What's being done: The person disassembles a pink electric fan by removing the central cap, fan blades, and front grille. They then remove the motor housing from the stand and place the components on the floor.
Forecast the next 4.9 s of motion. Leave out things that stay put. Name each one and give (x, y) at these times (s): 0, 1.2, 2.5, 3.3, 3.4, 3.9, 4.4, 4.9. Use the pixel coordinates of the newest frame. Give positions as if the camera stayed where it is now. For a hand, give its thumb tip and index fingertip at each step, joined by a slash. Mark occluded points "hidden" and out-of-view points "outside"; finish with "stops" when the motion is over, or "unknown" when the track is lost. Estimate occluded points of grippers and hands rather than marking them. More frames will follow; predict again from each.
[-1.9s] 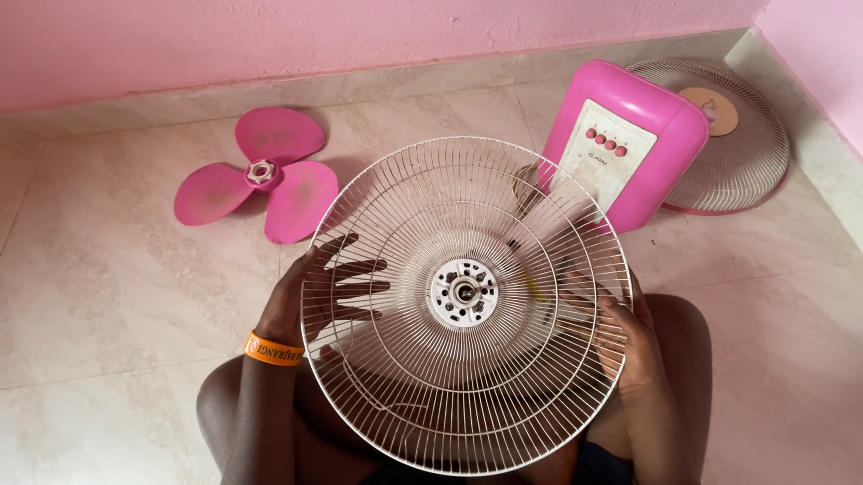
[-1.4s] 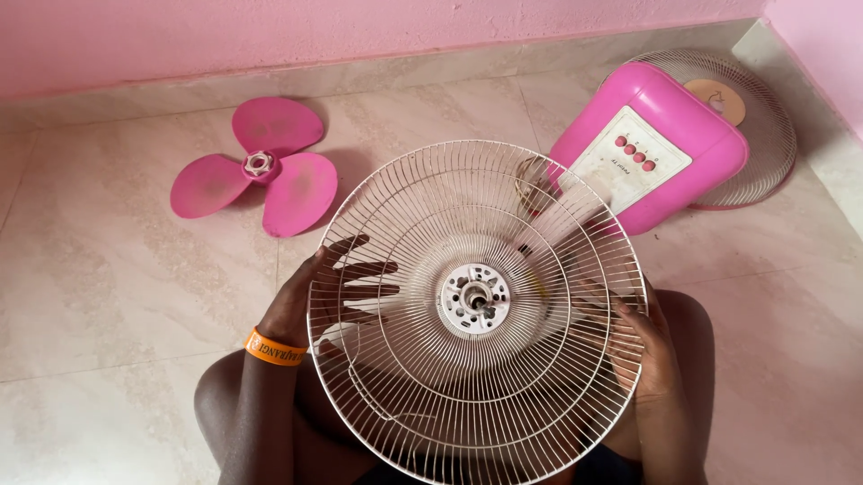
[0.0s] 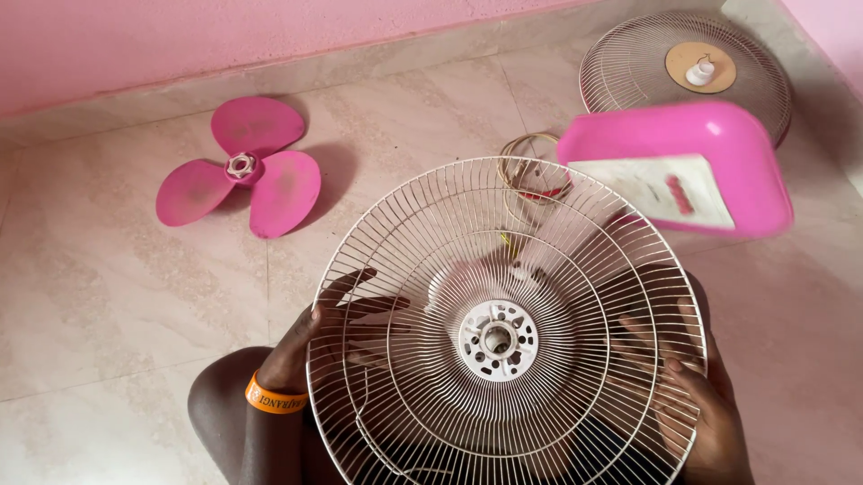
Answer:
white wire rear fan grille: (498, 339) (458, 201) (429, 165) (433, 165) (432, 165) (433, 168) (434, 170) (420, 170)
pink fan stand with white motor: (593, 222) (580, 295) stops
left hand: (317, 304)/(370, 271) (253, 203)/(311, 174) (337, 212)/(337, 204) (349, 220)/(348, 202) (348, 220)/(348, 202) (351, 220)/(350, 203) (352, 221)/(347, 204) (352, 227)/(345, 233)
right hand: (664, 356)/(677, 297) (628, 195)/(628, 162) (534, 154)/(538, 128) (531, 157)/(536, 133) (530, 157)/(535, 133) (529, 158)/(529, 148) (534, 164)/(535, 152) (536, 161)/(548, 158)

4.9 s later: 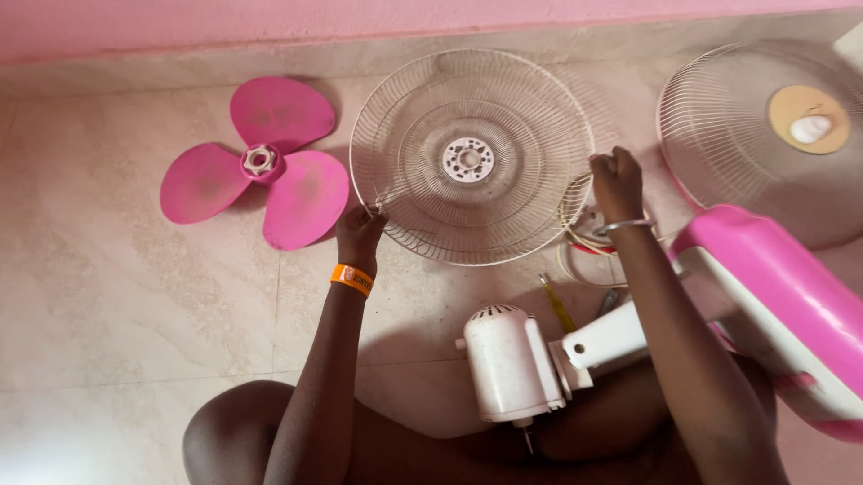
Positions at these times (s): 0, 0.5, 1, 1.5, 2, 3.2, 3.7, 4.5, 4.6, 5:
white wire rear fan grille: (468, 159) (492, 168) stops
pink fan stand with white motor: (628, 330) (628, 330) (698, 288) (701, 290) (695, 275) (696, 272) (688, 269) (706, 298) (708, 299) (722, 326)
left hand: (386, 214)/(379, 220) (417, 245)/(416, 236) (482, 277)/(476, 279) (505, 293)/(493, 294) (500, 288)/(494, 286) (483, 284)/(473, 309) (477, 283)/(465, 308) (547, 453)/(531, 331) (538, 441)/(528, 328) (533, 432)/(522, 325)
right hand: (596, 160)/(608, 157) (597, 283)/(616, 246) (644, 315)/(684, 301) (640, 304)/(630, 288) (635, 297)/(625, 281) (635, 276)/(612, 281) (632, 285)/(612, 282) (627, 293)/(597, 288) (632, 296)/(601, 288) (666, 315)/(664, 302)

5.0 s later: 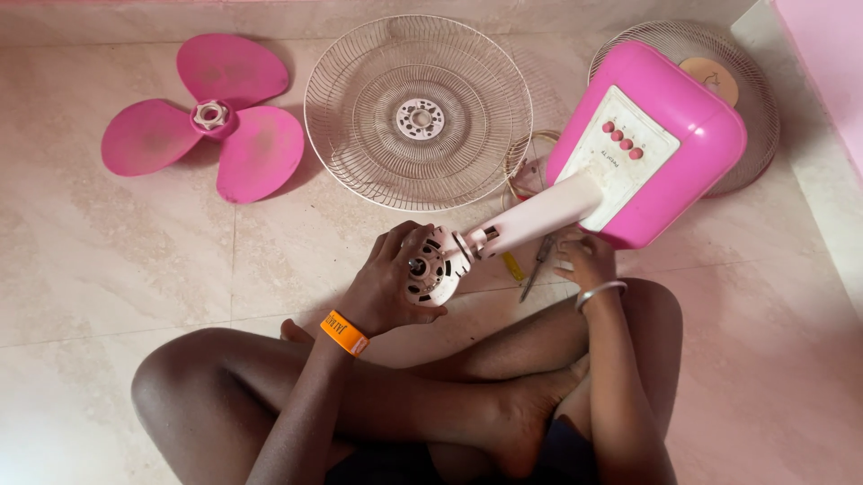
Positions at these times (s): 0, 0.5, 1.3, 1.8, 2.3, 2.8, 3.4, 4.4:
pink fan stand with white motor: (569, 201) (577, 209) (573, 199) (561, 193) (555, 185) stops
gray-handled screwdriver: (538, 263) (543, 289) (526, 320) hidden (186, 359) (207, 316) (213, 302) (274, 292)
left hand: (441, 317)/(428, 224) (449, 317)/(413, 228) (454, 306)/(396, 226) (455, 304)/(393, 223) stops
right hand: (560, 237)/(561, 232) (548, 256)/(563, 244) (571, 264)/(563, 256) (541, 263)/(545, 219) (469, 257)/(478, 219) (457, 253)/(459, 220) (451, 257)/(448, 223) (431, 264)/(400, 234)

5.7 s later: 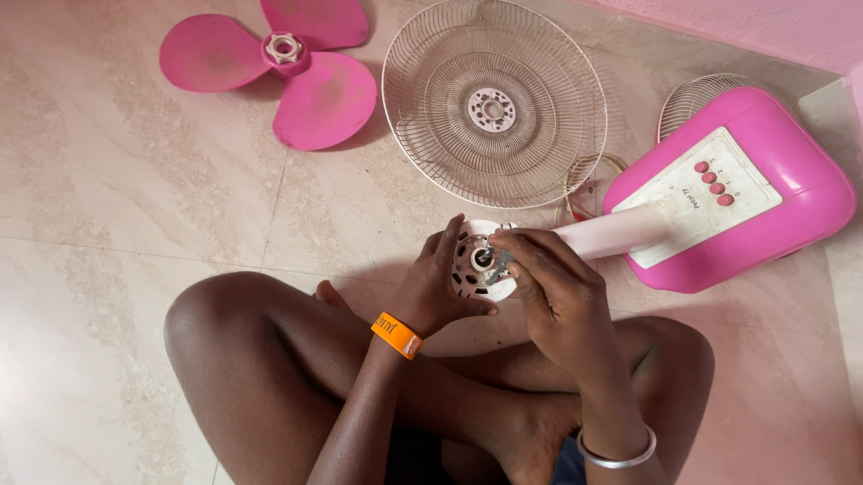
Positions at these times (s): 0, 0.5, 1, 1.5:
right hand: (507, 267)/(495, 235) (503, 270)/(516, 246) stops

